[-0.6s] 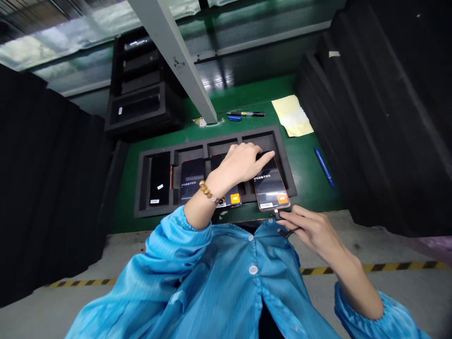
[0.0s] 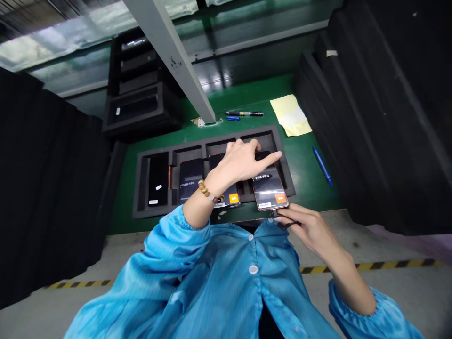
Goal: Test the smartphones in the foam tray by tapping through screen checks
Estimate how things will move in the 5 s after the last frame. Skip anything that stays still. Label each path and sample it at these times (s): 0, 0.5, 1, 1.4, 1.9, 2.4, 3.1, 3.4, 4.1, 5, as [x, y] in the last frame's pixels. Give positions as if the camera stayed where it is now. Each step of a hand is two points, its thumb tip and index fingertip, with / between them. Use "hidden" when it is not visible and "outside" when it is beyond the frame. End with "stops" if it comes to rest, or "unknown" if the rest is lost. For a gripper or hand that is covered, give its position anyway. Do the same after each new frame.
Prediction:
short black adapter cable: [278, 219] [303, 218] [288, 217] stops
short black adapter cable: hidden [331, 224] [329, 236] [355, 265] [240, 224] [237, 217] [232, 217] hidden hidden hidden
short black adapter cable: hidden hidden [281, 223] [284, 239] [202, 183] [213, 156] [208, 158] [192, 234] [192, 224] [189, 220]
left hand: [281, 154]/[262, 154] [290, 232]/[292, 227] [286, 231]/[287, 229] [280, 243]/[283, 238] [206, 185]/[214, 194] [213, 158]/[218, 153] [209, 162]/[216, 169] [206, 244]/[188, 277] [180, 169]/[185, 162] [185, 161]/[190, 160]
right hand: [284, 219]/[273, 214] [329, 215]/[305, 212] [327, 223]/[304, 218] [338, 240]/[330, 237] [238, 234]/[238, 232] [231, 221]/[236, 221] [233, 222]/[235, 215] [204, 239]/[191, 231] [194, 228]/[201, 228] [190, 224]/[198, 220]

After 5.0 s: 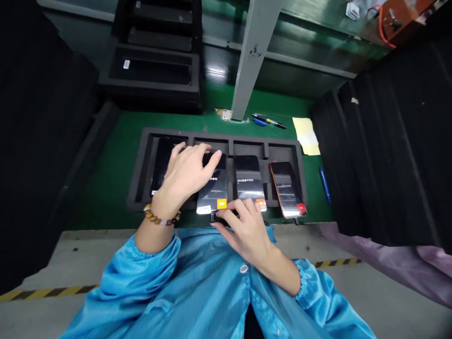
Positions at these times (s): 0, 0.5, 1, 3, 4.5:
blue pen: [325, 185] [322, 178] [336, 173] [344, 223] [293, 220]
left hand: [220, 152]/[216, 152] [173, 150]/[185, 144] [103, 164]/[122, 157] unknown
right hand: [215, 223]/[220, 219] [321, 185]/[325, 175] [334, 171]/[334, 164] [307, 205]/[322, 222] [264, 205]/[279, 219]

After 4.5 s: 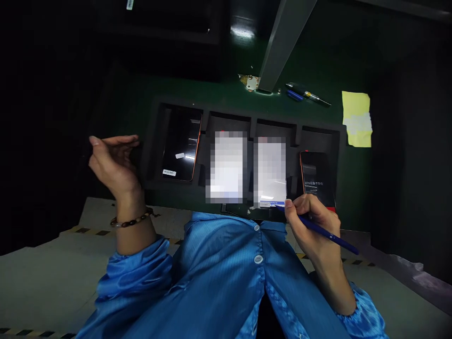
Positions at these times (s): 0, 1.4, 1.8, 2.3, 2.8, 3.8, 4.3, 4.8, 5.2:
blue pen: [325, 233] [265, 218] [388, 186] [360, 165] stops
left hand: [91, 136]/[132, 141] [91, 137]/[132, 144] [112, 141]/[137, 143] [218, 200]/[234, 191] [220, 212]/[239, 203] [221, 211]/[238, 204] [212, 191]/[228, 182] [216, 209]/[233, 200] [225, 189]/[240, 180]
right hand: [285, 204]/[302, 223] [233, 198]/[249, 212] [352, 172]/[364, 171] [299, 200]/[283, 181] [302, 222]/[286, 211] [299, 211]/[284, 198] [313, 207]/[299, 192] [334, 199]/[325, 184] [355, 184]/[364, 167]

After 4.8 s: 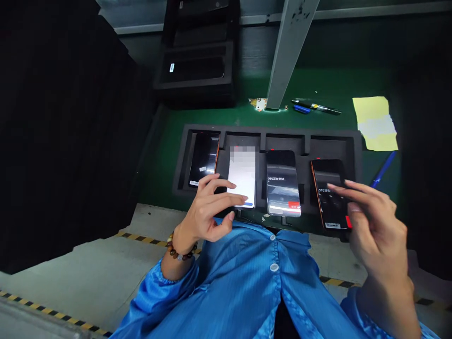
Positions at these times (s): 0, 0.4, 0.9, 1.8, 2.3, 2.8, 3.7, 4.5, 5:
black four-slot foam tray: [262, 173] [262, 173] [262, 173] [262, 173] [262, 173] [262, 173] [262, 173] [262, 170] [263, 162]
orange-edged smartphone: [332, 194] [332, 194] [332, 194] [332, 194] [332, 194] [332, 192] [329, 191] [335, 180] [335, 180]
left hand: [231, 213]/[246, 206] [239, 196]/[252, 188] [241, 196]/[252, 184] [184, 161]/[187, 147] unknown
right hand: [349, 206]/[337, 190] [378, 191]/[386, 172] [369, 194]/[370, 175] [339, 238]/[368, 200] [336, 235]/[366, 199] [337, 235]/[352, 236] [335, 239]/[356, 241] [370, 202]/[364, 179] [364, 180]/[359, 159]

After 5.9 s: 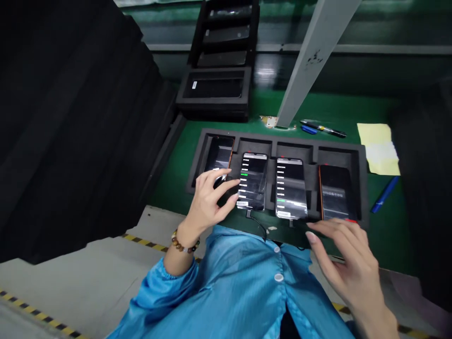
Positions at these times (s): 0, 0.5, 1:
short black adapter cable: [297, 224] [295, 228] [294, 233]
short black adapter cable: [257, 222] [259, 225] [264, 229]
left hand: [234, 194]/[237, 185] [255, 212]/[259, 215] [250, 208]/[252, 218]
right hand: [308, 238]/[307, 232] [286, 223]/[293, 228] [287, 227]/[292, 240]

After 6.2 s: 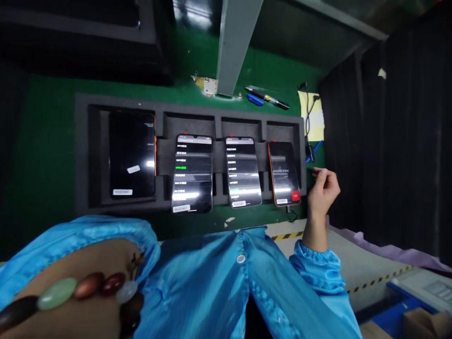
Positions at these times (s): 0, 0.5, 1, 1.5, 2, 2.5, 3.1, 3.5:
short black adapter cable: [291, 213] [285, 208] [328, 208] stops
short black adapter cable: [309, 108] [309, 108] [309, 108] [310, 110] outside [328, 218] [291, 211] [284, 207]
right hand: [325, 170]/[315, 171] [283, 213]/[288, 210] [345, 203]/[329, 196] [328, 170]/[335, 156] [431, 164]/outside [344, 241]/[332, 234] [294, 222]/[289, 214] [288, 217]/[283, 212]

